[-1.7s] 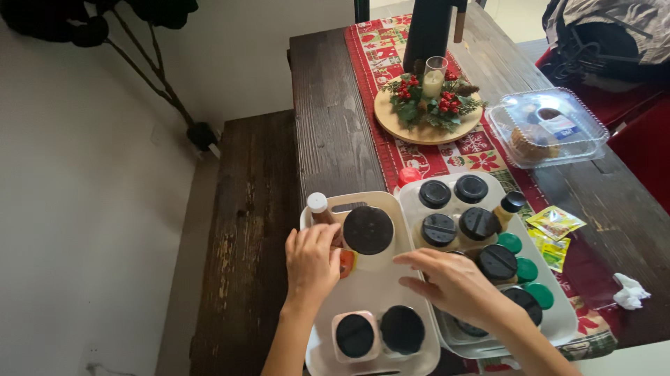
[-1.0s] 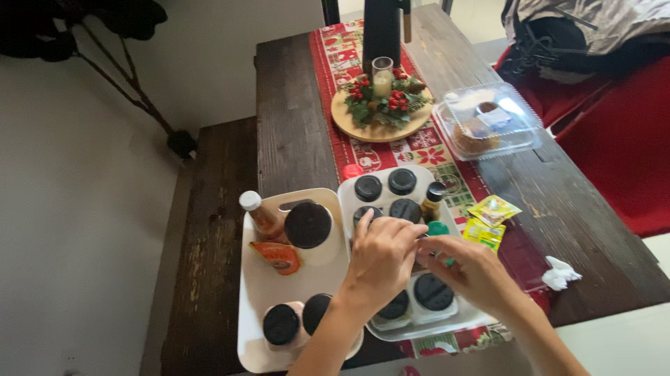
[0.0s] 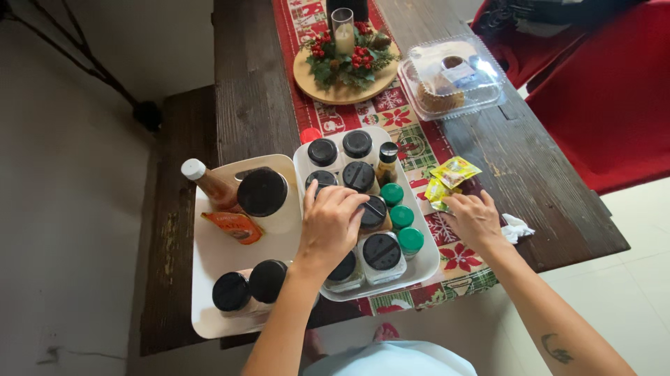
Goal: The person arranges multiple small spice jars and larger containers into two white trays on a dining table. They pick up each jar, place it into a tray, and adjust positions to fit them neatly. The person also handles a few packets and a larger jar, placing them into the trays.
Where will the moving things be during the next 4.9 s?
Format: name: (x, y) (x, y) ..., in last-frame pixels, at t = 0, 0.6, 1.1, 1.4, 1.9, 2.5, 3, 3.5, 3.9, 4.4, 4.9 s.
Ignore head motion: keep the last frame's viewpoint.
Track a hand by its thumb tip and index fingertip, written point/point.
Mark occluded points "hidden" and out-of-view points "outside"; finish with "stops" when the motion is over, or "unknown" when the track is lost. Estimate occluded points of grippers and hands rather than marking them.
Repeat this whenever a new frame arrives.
yellow-green seasoning packets: (439, 193) (454, 180) (340, 289) (300, 301) (307, 283) (315, 274) (314, 267) (314, 265) (322, 271) stops
left hand: (362, 212)/(365, 199) (287, 216)/(286, 202) (288, 273)/(276, 244) (275, 284)/(270, 254) (280, 292)/(278, 285) (277, 281)/(277, 278) (274, 272)/(276, 272) (260, 262)/(264, 263) (240, 245)/(248, 232) (329, 249)/(328, 219) (403, 172)/(400, 147)
right hand: (444, 216)/(448, 202) (477, 188)/(479, 177) (372, 284)/(367, 270) (325, 298)/(320, 286) (311, 289)/(311, 278) (309, 285)/(309, 274) (301, 282)/(305, 274) (298, 290)/(297, 276) (304, 290)/(286, 273) (351, 278)/(339, 255) (449, 188)/(438, 166)

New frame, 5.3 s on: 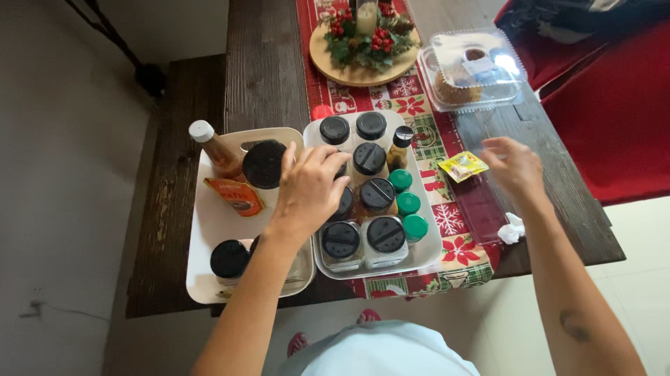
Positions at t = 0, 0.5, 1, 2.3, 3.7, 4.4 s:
yellow seasoning packet: (463, 166) (460, 166) hidden (281, 304) (233, 311) (233, 311)
black-lidded jar of pink salt: (229, 259) (229, 259) (229, 259) (276, 267) (201, 280) (147, 286)
clear jar with plain black lid: (297, 248) (297, 248) (297, 248) (297, 248) (247, 274) (174, 282)
left hand: (348, 179)/(349, 155) (316, 190)/(314, 170) (245, 237)/(239, 224) (274, 285)/(274, 265) (271, 269)/(264, 230) (292, 217)/(288, 181)
right hand: (481, 154)/(485, 143) (464, 164)/(480, 155) (451, 143)/(466, 134) (322, 307)/(320, 296) (283, 274)/(289, 234) (337, 176)/(341, 149)

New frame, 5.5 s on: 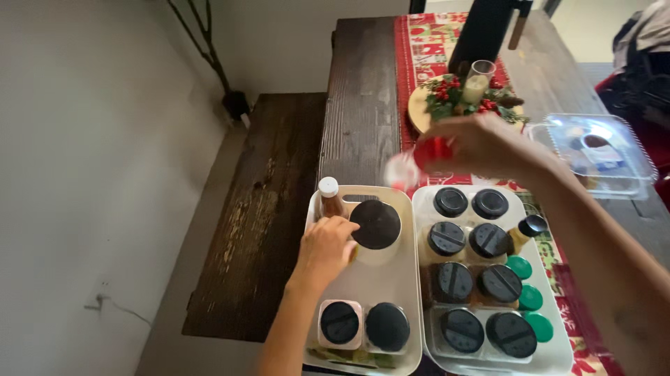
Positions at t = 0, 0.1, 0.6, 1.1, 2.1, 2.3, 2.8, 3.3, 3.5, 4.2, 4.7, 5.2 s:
small red-capped shaker: (417, 162) (404, 201) (394, 267) (386, 267) (394, 268) (380, 268) (373, 251) (353, 253) (355, 253) (345, 259) stops
orange sauce pouch: hidden hidden (342, 234) (352, 232) (344, 237) (344, 233) (344, 233) (344, 233) (344, 233) (344, 233) (359, 227) (392, 260)
clear jar with plain black lid: (387, 327) (387, 327) (387, 327) (387, 327) (387, 327) (387, 327) (387, 327) (404, 302) (411, 296) (410, 289) (402, 254) (402, 254)
left hand: (354, 243)/(357, 227) (363, 248)/(365, 229) (358, 256)/(369, 229) (369, 258)/(372, 242) (354, 252)/(357, 234) (364, 256)/(372, 232) (380, 265)/(383, 238) (359, 261)/(362, 240) (362, 260)/(352, 243) (353, 267)/(354, 242) (353, 211)/(358, 199) (380, 234)/(390, 239)
right hand: (426, 175)/(421, 151) (420, 212)/(406, 186) (414, 272)/(384, 255) (403, 264)/(373, 256) (409, 268)/(382, 258) (400, 274)/(368, 259) (412, 318)/(378, 266) (420, 316)/(395, 266) (420, 315)/(400, 263) (422, 319)/(387, 257) (419, 302)/(412, 253) (436, 266)/(425, 246)

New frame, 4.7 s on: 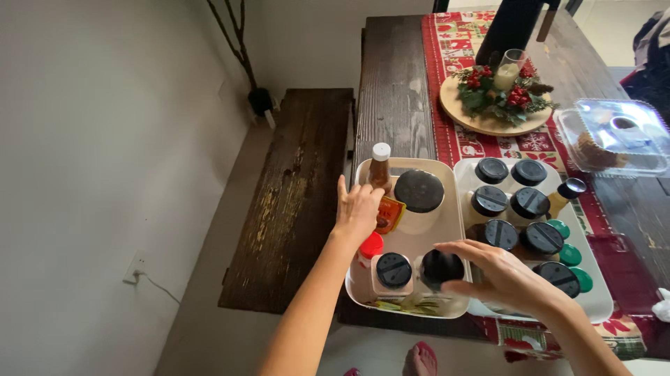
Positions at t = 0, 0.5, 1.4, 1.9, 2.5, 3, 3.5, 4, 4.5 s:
orange sauce pouch: (386, 214) (415, 250) (412, 285) (388, 217) stops
cream tray with sauce bottle and large jar: (406, 238) (406, 238) (406, 238) (417, 251) (399, 233) (388, 212) stops
white tray of spice jars: (529, 240) (529, 240) (529, 240) (529, 240) (529, 240) (529, 240) (529, 240) (605, 278) (584, 281)
left hand: (375, 206)/(381, 194) (401, 229)/(411, 234) (406, 276)/(405, 256) (358, 245)/(342, 216) (339, 224)/(340, 212) (335, 203)/(334, 192) (392, 255)/(387, 235) (471, 283)/(460, 284) (461, 275)/(452, 274)
right hand: (442, 289)/(435, 244) (458, 257)/(447, 238) (474, 292)/(454, 267) (483, 323)/(477, 290) (452, 312)/(453, 303) (483, 286)/(481, 272) (565, 265)/(566, 256) (570, 245)/(563, 251) (565, 243)/(559, 250)

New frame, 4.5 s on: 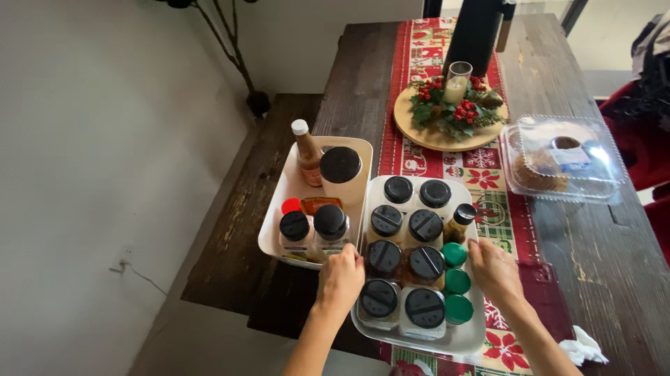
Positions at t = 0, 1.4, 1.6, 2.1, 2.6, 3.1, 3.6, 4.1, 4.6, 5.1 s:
cream tray with sauce bottle and large jar: (317, 203) (317, 203) (317, 203) (317, 203) (317, 203) (317, 203) (317, 203) (295, 208) (302, 204) (311, 207)
white tray of spice jars: (420, 263) (422, 202) (418, 192) (417, 182) (400, 194) stops
left hand: (362, 257)/(356, 256) (371, 188)/(368, 187) (368, 177)/(364, 176) (364, 173)/(363, 173) (364, 174)/(365, 164) (288, 170)/(287, 155) (280, 202)/(278, 185) (262, 204)/(269, 187) (264, 195)/(273, 178) (265, 196)/(273, 181)
right hand: (471, 241)/(471, 248) (473, 191)/(474, 195) (468, 176)/(468, 181) (459, 164)/(460, 171) (466, 160)/(472, 146) (474, 160)/(498, 138) (344, 254)/(356, 243) (333, 256)/(342, 240) (330, 257)/(344, 239) (327, 274)/(334, 260)

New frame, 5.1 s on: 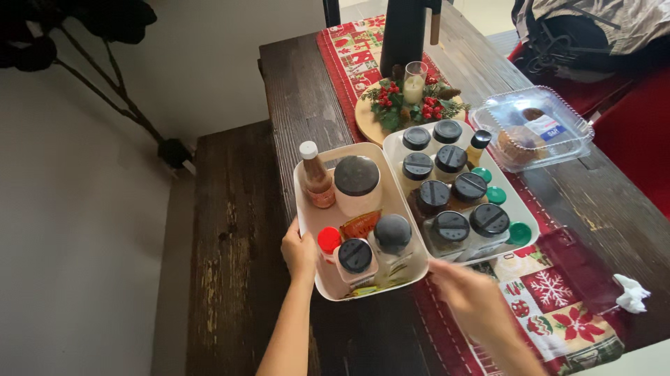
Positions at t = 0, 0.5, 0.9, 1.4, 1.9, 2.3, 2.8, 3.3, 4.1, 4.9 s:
cream tray with sauce bottle and large jar: (359, 221) (370, 190) (370, 190) (370, 190) (370, 190) (370, 190) (370, 190) (370, 190) (370, 190) hidden
small green-capped spice jar: (518, 234) (508, 205) (521, 172) (531, 171) (541, 173) (560, 167) (560, 167) (560, 167) hidden hidden
left hand: (304, 233)/(302, 213) (330, 202)/(315, 178) (474, 208)/(471, 175) (449, 197)/(456, 179) (446, 210)/(448, 175) (462, 218)/(450, 166) (494, 231)/(501, 212) (441, 226)/(429, 208) outside unknown
right hand: (444, 276)/(438, 258) (508, 218)/(503, 202) (513, 190)/(503, 173) (512, 187)/(503, 175) (511, 191)/(502, 173) (513, 189)/(504, 167) (529, 194)/(524, 172) (475, 198)/(458, 192) outside unknown

